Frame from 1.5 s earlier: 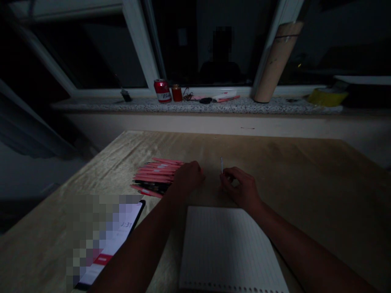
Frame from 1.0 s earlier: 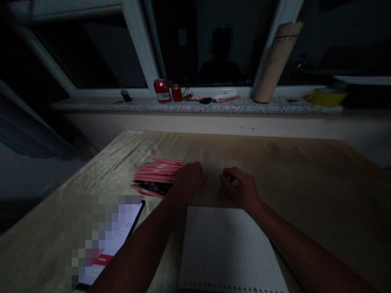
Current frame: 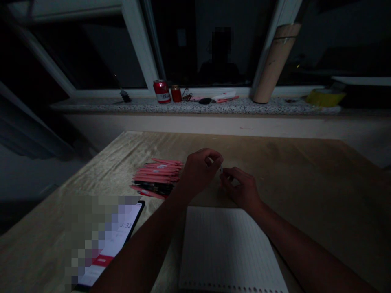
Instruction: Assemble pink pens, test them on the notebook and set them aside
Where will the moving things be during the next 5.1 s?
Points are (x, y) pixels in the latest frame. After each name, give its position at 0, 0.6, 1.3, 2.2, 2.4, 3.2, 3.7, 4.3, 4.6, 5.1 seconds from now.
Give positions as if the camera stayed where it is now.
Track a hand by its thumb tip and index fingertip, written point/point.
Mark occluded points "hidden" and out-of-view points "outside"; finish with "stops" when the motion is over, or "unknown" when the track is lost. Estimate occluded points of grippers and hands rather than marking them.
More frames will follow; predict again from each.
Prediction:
white pen refill: (221, 169) (222, 167) (223, 167) (222, 166) (219, 159) (207, 180) (206, 183) (205, 186) stops
left hand: (222, 159)/(221, 160) (207, 162)/(210, 160) (203, 169)/(206, 166) (223, 165)/(223, 165) (218, 154)/(217, 154) (208, 173)/(206, 164) (210, 175)/(207, 169) (206, 169)/(204, 167) (208, 171)/(206, 168) (213, 179)/(213, 175)

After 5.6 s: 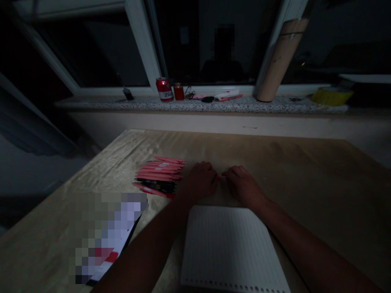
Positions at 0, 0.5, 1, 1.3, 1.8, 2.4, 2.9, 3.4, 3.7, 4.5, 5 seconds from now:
left hand: (219, 179)/(214, 180) (218, 178)/(214, 178) (213, 172)/(211, 173) (215, 171)/(211, 171) (220, 177)/(216, 176) (218, 175)/(214, 176) (214, 173)/(212, 172) (208, 166)/(207, 167) (200, 158)/(204, 160) (201, 162)/(204, 163) (209, 172)/(211, 170)
right hand: (227, 180)/(222, 177) (228, 180)/(224, 178) (228, 179)/(224, 177) (228, 179)/(224, 177) (230, 179)/(224, 175) (232, 177)/(227, 172) (223, 182)/(219, 180) (219, 182)/(216, 177) (245, 160)/(239, 160) (256, 159)/(254, 160) (231, 170)/(230, 171)

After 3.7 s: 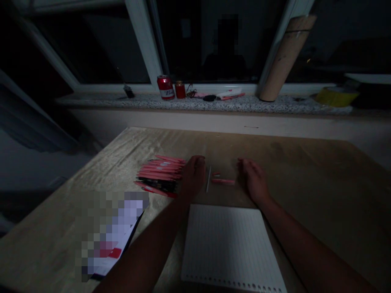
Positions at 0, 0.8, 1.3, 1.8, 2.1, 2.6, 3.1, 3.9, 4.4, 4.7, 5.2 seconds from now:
pink pen front barrel: (224, 181) (224, 181) (224, 181) (223, 178) (225, 173) (220, 183) (222, 186) stops
left hand: (201, 159)/(205, 160) (202, 162)/(205, 163) (210, 172)/(212, 170) (212, 173)/(213, 172) (214, 176)/(215, 174) (213, 174)/(213, 173) (216, 175)/(215, 174) (220, 178)/(216, 177) (215, 174)/(213, 172) (216, 173)/(215, 172) (218, 176)/(217, 174)
right hand: (245, 161)/(240, 161) (257, 160)/(254, 160) (231, 171)/(230, 172) (226, 179)/(224, 179) (228, 175)/(225, 174) (221, 185)/(220, 184) (225, 177)/(222, 178) (225, 177)/(221, 180) (229, 175)/(226, 178) (230, 174)/(227, 176) (228, 176)/(225, 173)

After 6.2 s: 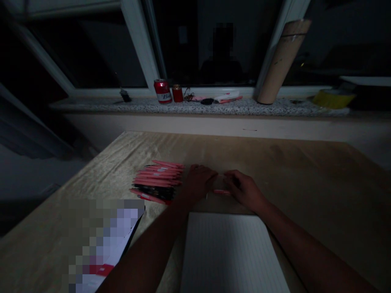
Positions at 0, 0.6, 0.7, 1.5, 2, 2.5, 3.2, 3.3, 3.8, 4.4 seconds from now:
pink pen front barrel: (222, 192) (227, 177) (226, 177) (226, 179) (230, 173) (233, 171) (234, 170) (234, 170) (232, 172) (230, 172)
white pen refill: (206, 195) (206, 195) (206, 195) (206, 195) (206, 195) (206, 195) (206, 195) (206, 195) (210, 178) hidden
left hand: (217, 178)/(217, 178) (215, 176)/(214, 175) (215, 177)/(215, 176) (217, 178)/(219, 174) (204, 173)/(207, 167) (203, 173)/(207, 168) (204, 173)/(207, 169) (206, 174)/(208, 172) (211, 180)/(205, 181) (212, 187)/(208, 185)
right hand: (227, 179)/(225, 175) (227, 179)/(226, 179) (227, 180)/(225, 178) (226, 182)/(222, 179) (231, 176)/(228, 168) (234, 175)/(233, 166) (235, 174)/(237, 161) (235, 174)/(237, 161) (234, 175)/(234, 162) (231, 177)/(227, 169)

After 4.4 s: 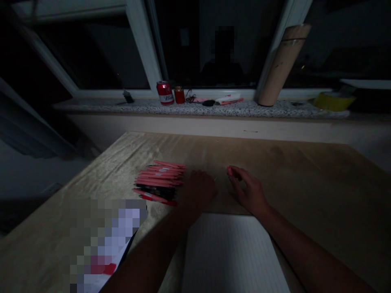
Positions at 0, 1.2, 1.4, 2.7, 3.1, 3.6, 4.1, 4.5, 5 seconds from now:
pink pen front barrel: (231, 173) (220, 185) (221, 185) (229, 177) stops
white pen refill: hidden (207, 167) (209, 166) (226, 167) (225, 167) (225, 167) (222, 169) stops
left hand: (214, 187)/(209, 185) (204, 164)/(203, 167) (206, 165)/(206, 166) (207, 174)/(206, 171) (207, 176)/(207, 176) (213, 171)/(212, 169) (216, 159)/(215, 158) (219, 164)/(219, 162) (222, 169)/(222, 168)
right hand: (232, 178)/(228, 170) (223, 192)/(215, 185) (223, 193)/(215, 185) (231, 184)/(228, 174) stops

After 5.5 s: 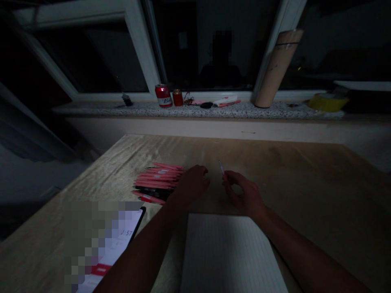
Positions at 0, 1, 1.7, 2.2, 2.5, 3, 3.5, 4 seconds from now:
pink pen rear barrel: hidden (205, 155) (208, 157) (216, 164) (220, 169) (220, 168) (218, 167) (214, 162)
left hand: (208, 179)/(207, 175) (205, 153)/(204, 151) (208, 155)/(204, 152) (216, 163)/(212, 159) (220, 168)/(216, 163) (219, 170)/(215, 159) (224, 173)/(225, 176) (218, 169)/(220, 167)

